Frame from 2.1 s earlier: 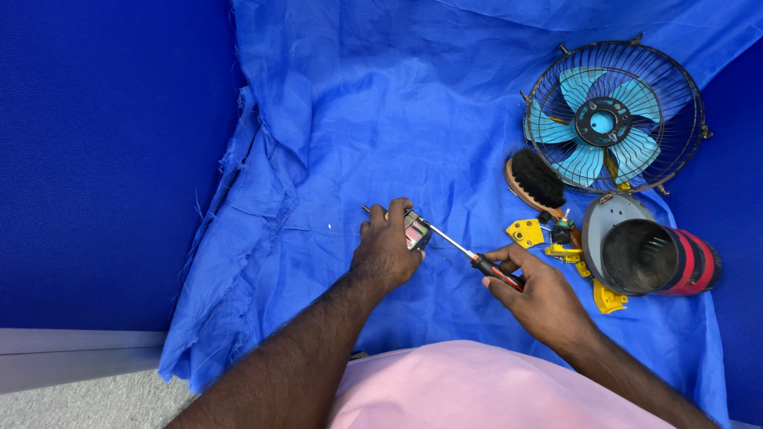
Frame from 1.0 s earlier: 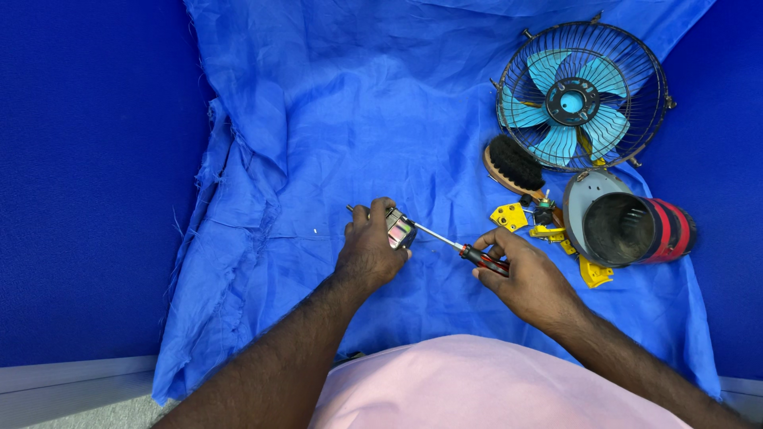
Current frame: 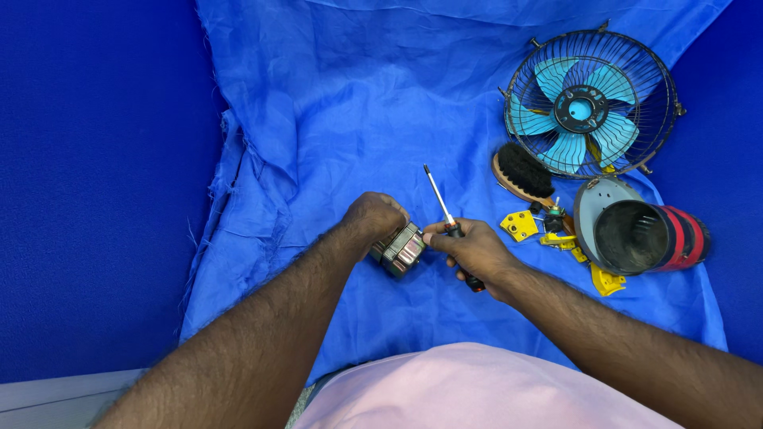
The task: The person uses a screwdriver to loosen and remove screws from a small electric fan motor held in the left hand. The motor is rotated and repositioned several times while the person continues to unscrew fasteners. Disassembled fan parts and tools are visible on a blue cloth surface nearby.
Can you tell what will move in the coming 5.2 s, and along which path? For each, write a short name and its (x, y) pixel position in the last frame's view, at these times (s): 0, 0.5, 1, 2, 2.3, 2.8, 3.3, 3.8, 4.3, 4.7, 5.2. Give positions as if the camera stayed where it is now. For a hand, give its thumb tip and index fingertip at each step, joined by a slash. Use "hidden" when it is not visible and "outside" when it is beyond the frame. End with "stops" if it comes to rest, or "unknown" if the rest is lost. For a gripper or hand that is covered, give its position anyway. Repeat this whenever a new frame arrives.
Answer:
metal fan motor: (398, 248) (402, 250) (409, 246) (404, 241) (404, 241) (404, 241) (394, 245) (394, 232) (415, 225) (407, 237) (407, 230)
black and red screwdriver: (453, 228) (444, 220) (462, 234) (589, 251) (609, 254) (513, 238) (431, 249) (432, 226) (460, 226) (451, 240) (449, 245)
long silver screw: (420, 235) (420, 234) (435, 244) (554, 256) (542, 250) stops
left hand: (401, 223)/(407, 221) (400, 218)/(387, 217) (401, 192)/(392, 187) (536, 234)/(536, 239) (551, 232)/(543, 233) (475, 217)/(473, 212) (381, 229)/(377, 239) (385, 199)/(387, 221) (406, 208)/(397, 213) (398, 224)/(392, 225) (417, 257)/(403, 203)
right hand: (427, 240)/(426, 239) (422, 233)/(429, 240) (444, 248)/(447, 256) (566, 254)/(559, 244) (586, 257)/(581, 245) (491, 247)/(488, 239) (406, 243)/(414, 264) (408, 235)/(414, 220) (445, 230)/(441, 221) (439, 245)/(433, 236) (447, 260)/(443, 243)

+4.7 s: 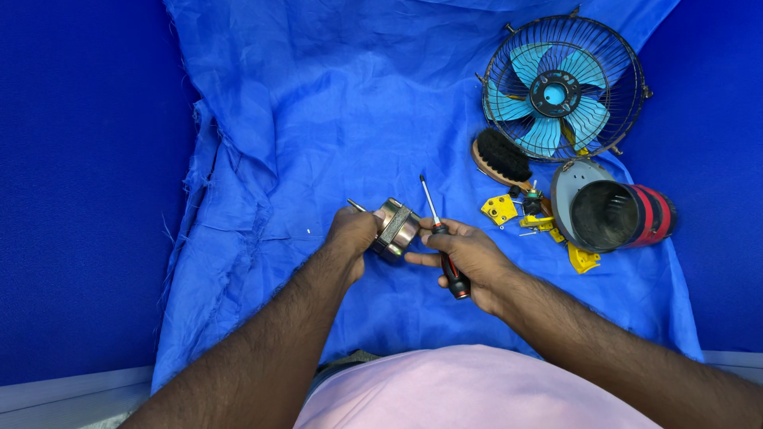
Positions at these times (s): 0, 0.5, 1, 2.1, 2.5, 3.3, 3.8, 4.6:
metal fan motor: (393, 229) (393, 221) (392, 217) (384, 222) (387, 221) (389, 219) stops
black and red screwdriver: (439, 230) (437, 235) (455, 251) (442, 235) (443, 235) stops
left hand: (383, 215)/(377, 216) (404, 250)/(387, 194) (398, 240)/(391, 193) (396, 226)/(381, 187) stops
right hand: (426, 236)/(420, 226) (435, 251)/(430, 234) (461, 265)/(453, 260) (448, 249)/(437, 240) (466, 234)/(434, 243) (456, 238)/(454, 249) (457, 241)/(457, 237) (447, 245)/(454, 233)

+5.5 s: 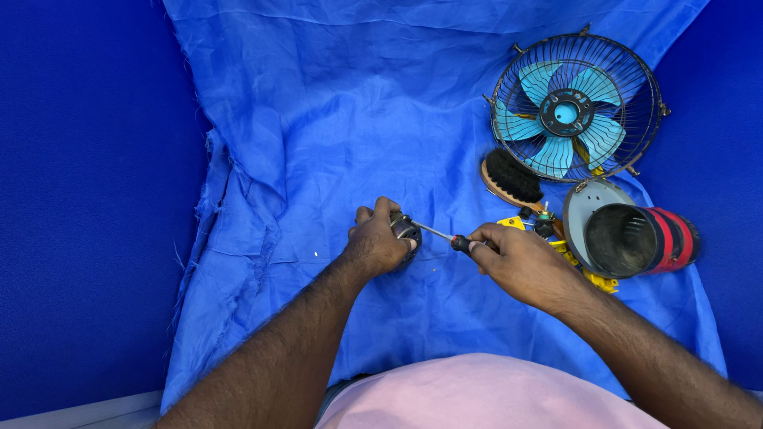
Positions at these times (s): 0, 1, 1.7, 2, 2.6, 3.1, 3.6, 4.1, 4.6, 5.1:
metal fan motor: (402, 235) (400, 233) (401, 234) (400, 234) (401, 230) (401, 211) (416, 171) (411, 175) (407, 173) (404, 171)
black and red screwdriver: (458, 242) (456, 243) (459, 245) (457, 243) (457, 242) (466, 233) (520, 224) (523, 230) stops
left hand: (414, 247)/(394, 206) (413, 246)/(394, 207) (413, 247)/(394, 208) (413, 247)/(393, 207) (416, 240)/(393, 204) (418, 231)/(395, 191) (448, 202)/(407, 143) (443, 211)/(404, 147) (442, 210)/(403, 145) (436, 208)/(396, 139)
right hand: (471, 251)/(473, 249) (469, 255)/(475, 253) (467, 261)/(470, 248) (467, 263)/(472, 249) (465, 262)/(467, 243) (474, 255)/(472, 242) (541, 256)/(533, 246) (561, 274)/(548, 252) (549, 274)/(541, 253) (549, 264)/(536, 246)

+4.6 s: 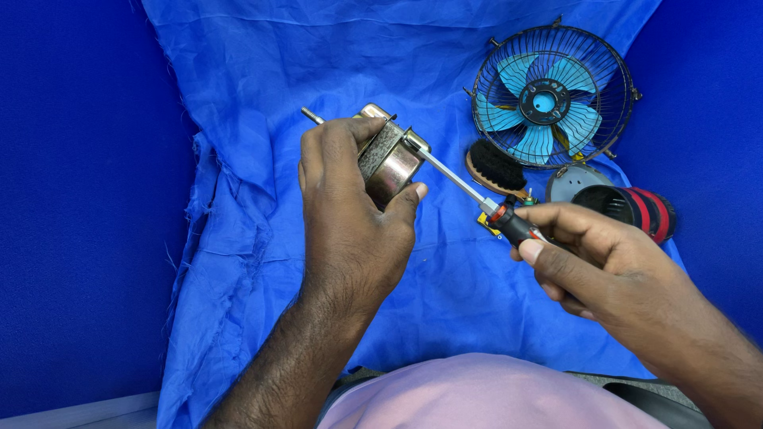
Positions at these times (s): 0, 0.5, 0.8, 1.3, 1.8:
left hand: (419, 192)/(377, 125) (413, 190)/(369, 119) (412, 189)/(367, 118) (412, 188)/(367, 117) (410, 182)/(359, 106)
right hand: (528, 254)/(521, 235) (528, 244)/(515, 230) (520, 250)/(519, 221) (515, 254)/(511, 220) (529, 234)/(506, 228)

